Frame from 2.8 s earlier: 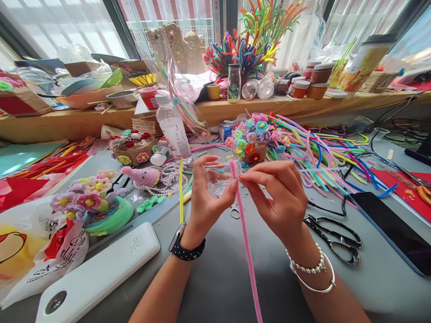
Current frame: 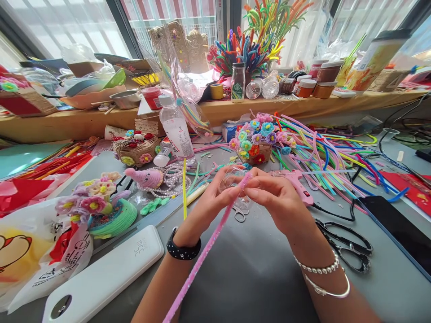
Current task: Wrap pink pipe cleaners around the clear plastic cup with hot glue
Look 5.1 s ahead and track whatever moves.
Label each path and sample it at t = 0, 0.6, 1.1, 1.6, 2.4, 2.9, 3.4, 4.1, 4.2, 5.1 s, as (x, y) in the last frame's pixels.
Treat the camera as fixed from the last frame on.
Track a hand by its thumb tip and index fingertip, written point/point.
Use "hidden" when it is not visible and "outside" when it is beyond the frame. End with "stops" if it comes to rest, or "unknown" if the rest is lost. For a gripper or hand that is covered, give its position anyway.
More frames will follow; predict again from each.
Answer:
clear plastic cup: (235, 186) (238, 184) (236, 184) (237, 183) (232, 179) (229, 181) (229, 181) (232, 182) (234, 182) (236, 177)
pink pipe cleaner: (205, 250) (196, 251) (204, 251) (207, 251) (269, 238) (270, 243) (270, 247) (258, 252) (257, 253) (205, 253)
left hand: (242, 184)/(245, 168) (235, 180)/(247, 169) (240, 182)/(242, 169) (243, 183)/(243, 170) (247, 204)/(219, 160) (256, 205)/(215, 168) (251, 197)/(214, 167) (242, 192)/(223, 164) (241, 192)/(224, 164) (227, 191)/(232, 155)
right hand: (244, 192)/(237, 196) (245, 193)/(237, 195) (246, 191)/(242, 199) (245, 192)/(248, 201) (258, 183)/(257, 182) (256, 193)/(254, 191) (258, 192)/(254, 193) (259, 189)/(258, 189) (262, 185)/(262, 184) (271, 168)/(263, 175)

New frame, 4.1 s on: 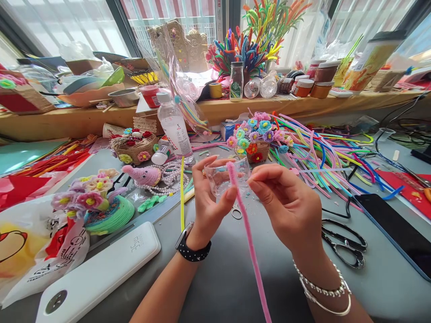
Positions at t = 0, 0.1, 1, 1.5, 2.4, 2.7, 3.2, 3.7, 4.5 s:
clear plastic cup: (228, 177) (229, 177) (231, 172) (252, 162) (244, 166) (234, 168) (238, 168) stops
pink pipe cleaner: (251, 245) (251, 245) (200, 246) (146, 206) (159, 180) (148, 186) (137, 185) (165, 191) (163, 192)
left hand: (237, 186)/(219, 160) (236, 187)/(220, 159) (221, 184)/(228, 151) (241, 184)/(233, 153) (223, 169)/(224, 154) (232, 170)/(227, 153) (239, 175)/(228, 159) (239, 178)/(229, 152) (238, 175)/(229, 153)
right hand: (253, 183)/(252, 184) (256, 179)/(257, 178) (266, 163)/(259, 171) (268, 159)/(262, 167) (256, 166)/(250, 172) (241, 174)/(237, 177) (247, 171)/(241, 179) (249, 171)/(239, 173) (247, 174)/(235, 174)

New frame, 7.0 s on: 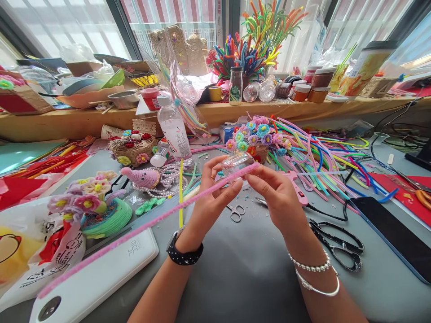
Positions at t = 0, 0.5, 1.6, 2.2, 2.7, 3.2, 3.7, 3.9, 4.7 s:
clear plastic cup: (238, 168) (238, 184) (227, 176) (225, 174) (225, 174) (226, 175) (230, 177) stops
pink pipe cleaner: (152, 223) (227, 245) (266, 234) (266, 239) (265, 240) (262, 241) (247, 244) (246, 244) (240, 244)
left hand: (241, 181)/(227, 158) (232, 177)/(242, 174) (243, 190)/(216, 162) (246, 193)/(212, 166) (251, 195)/(212, 170) (243, 187)/(215, 163) (236, 180)/(220, 165) (236, 179)/(222, 166) (230, 175)/(224, 170)
right hand: (247, 176)/(240, 175) (249, 184)/(246, 183) (248, 185)/(244, 181) (248, 183)/(245, 181) (249, 180)/(247, 181) (249, 182)/(247, 182) (248, 183)/(247, 185) (248, 183)/(246, 184) (245, 185)/(243, 187)

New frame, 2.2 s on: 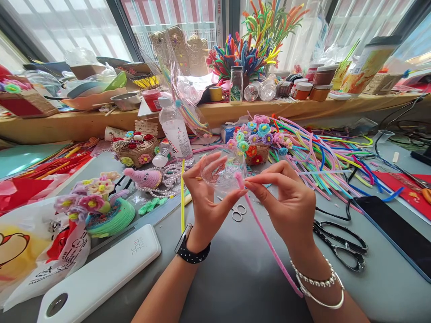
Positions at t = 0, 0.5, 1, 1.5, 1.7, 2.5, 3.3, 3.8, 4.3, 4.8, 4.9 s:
pink pipe cleaner: (267, 239) (266, 239) (263, 240) (248, 243) (247, 243) (241, 244) (232, 241) (227, 243) stops
left hand: (246, 192)/(212, 166) (252, 194)/(212, 170) (243, 187)/(216, 163) (237, 180)/(221, 165) (237, 179)/(222, 166) (231, 174)/(225, 169) (223, 168)/(220, 165) (226, 168)/(227, 165) (230, 171)/(228, 167) stops
right hand: (248, 183)/(246, 181) (250, 180)/(247, 181) (250, 182)/(247, 182) (249, 182)/(247, 185) (249, 183)/(247, 184) (246, 185)/(244, 187) (255, 179)/(248, 178) (253, 180)/(258, 182) (260, 174)/(264, 179) (260, 176)/(261, 176) (260, 175)/(261, 176)

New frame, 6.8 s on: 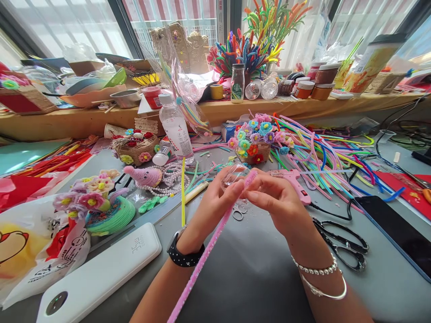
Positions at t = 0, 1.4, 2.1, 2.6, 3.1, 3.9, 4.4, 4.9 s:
clear plastic cup: (238, 182) (244, 169) stops
pink pipe cleaner: (209, 248) (171, 228) (161, 229) (189, 237) (188, 239) (150, 232) (210, 243) (203, 246)
left hand: (246, 178)/(248, 171) (242, 181)/(238, 156) (245, 180)/(235, 156) (252, 189)/(235, 155) (254, 190)/(236, 157) (248, 177)/(237, 158) (252, 191)/(234, 156) (255, 193)/(237, 158)
right hand: (244, 194)/(244, 201) (255, 174)/(244, 181) (253, 179)/(242, 185) (259, 182)/(254, 191) (260, 183)/(256, 190) (259, 180)/(252, 189) (258, 179)/(253, 186) (260, 185)/(258, 187)

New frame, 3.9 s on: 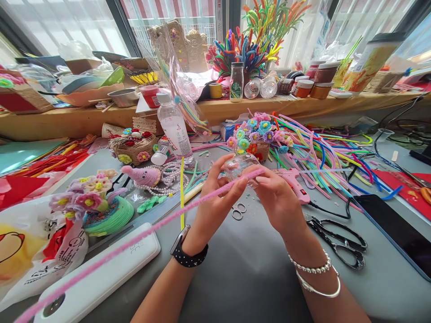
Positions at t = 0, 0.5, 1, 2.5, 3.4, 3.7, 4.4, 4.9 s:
clear plastic cup: (240, 169) (240, 168) (242, 168) (242, 170) (241, 169) (241, 166) (241, 168) (251, 165)
pink pipe cleaner: (148, 232) (209, 243) (202, 246) (195, 242) (149, 228) (170, 217) (161, 207) (200, 236)
left hand: (247, 177)/(236, 157) (251, 191)/(233, 155) (254, 193)/(236, 157) (251, 190)/(231, 156) (244, 178)/(233, 160) (244, 182)/(235, 152) (242, 181)/(232, 151) (246, 191)/(236, 148)
right hand: (258, 179)/(251, 188) (257, 179)/(252, 185) (259, 184)/(257, 186) (258, 181)/(254, 187) (256, 177)/(245, 177) (257, 170)/(248, 184) (262, 167)/(257, 176) (276, 157)/(268, 169)

